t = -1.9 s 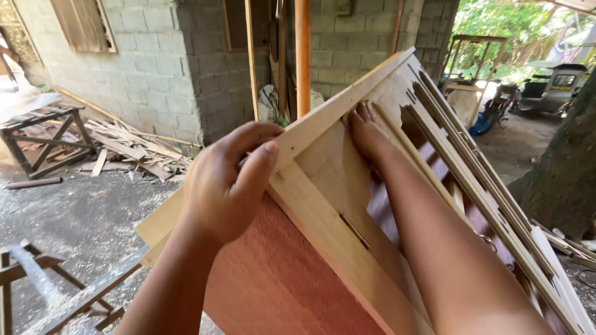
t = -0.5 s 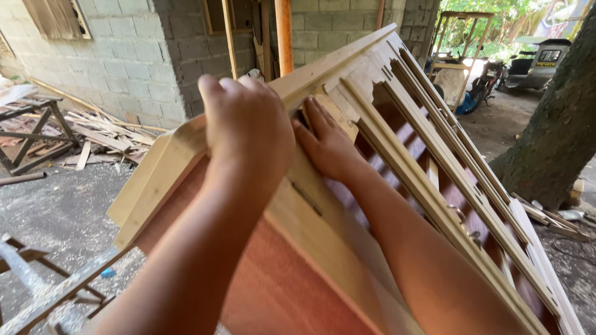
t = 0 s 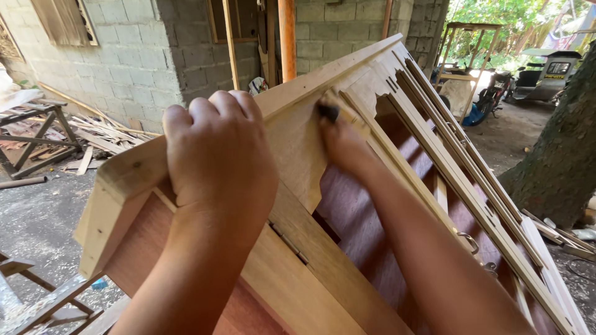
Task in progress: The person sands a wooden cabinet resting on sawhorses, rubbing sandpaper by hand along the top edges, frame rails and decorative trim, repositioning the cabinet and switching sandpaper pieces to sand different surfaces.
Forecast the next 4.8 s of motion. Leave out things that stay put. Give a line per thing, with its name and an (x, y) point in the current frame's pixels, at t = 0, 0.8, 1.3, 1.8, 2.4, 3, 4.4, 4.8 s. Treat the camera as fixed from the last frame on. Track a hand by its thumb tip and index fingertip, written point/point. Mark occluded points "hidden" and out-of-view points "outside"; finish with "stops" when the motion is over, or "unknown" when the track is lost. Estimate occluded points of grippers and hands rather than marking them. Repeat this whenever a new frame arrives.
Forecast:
folded sandpaper sheet: (341, 112) (326, 107) (329, 154) (319, 129) (321, 103) (334, 106) (324, 130) (335, 115)
right hand: (322, 122)/(327, 118) (303, 116)/(336, 89) (326, 110)/(318, 95) (300, 139)/(326, 121) (321, 127)/(326, 114) (329, 113)/(333, 101) (311, 134)/(312, 113) (313, 123)/(315, 119)

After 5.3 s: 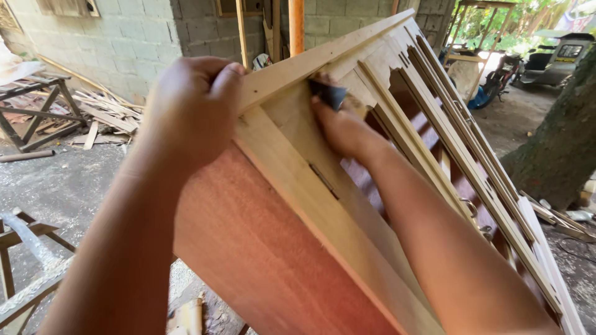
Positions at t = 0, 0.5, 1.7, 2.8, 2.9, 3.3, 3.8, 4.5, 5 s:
folded sandpaper sheet: (330, 93) (307, 186) (396, 259) (342, 178) (321, 159) (341, 175) (363, 205) (377, 255) (313, 195)
wooden cabinet door with arched frame: (359, 191) (400, 211) (407, 219) stops
left hand: (238, 67)/(236, 111) (205, 91)/(218, 68) (295, 203)/(248, 181) (299, 213)/(251, 187) (300, 212)/(252, 187) (308, 213)/(256, 187) (307, 213)/(254, 189) (301, 205)/(245, 184) (298, 205)/(244, 183)
right hand: (317, 98)/(325, 86) (274, 220)/(293, 160) (387, 285)/(371, 241) (342, 190)/(312, 162) (327, 172)/(297, 146) (340, 185)/(308, 154) (368, 224)/(334, 183) (392, 311)/(352, 263) (321, 194)/(326, 167)

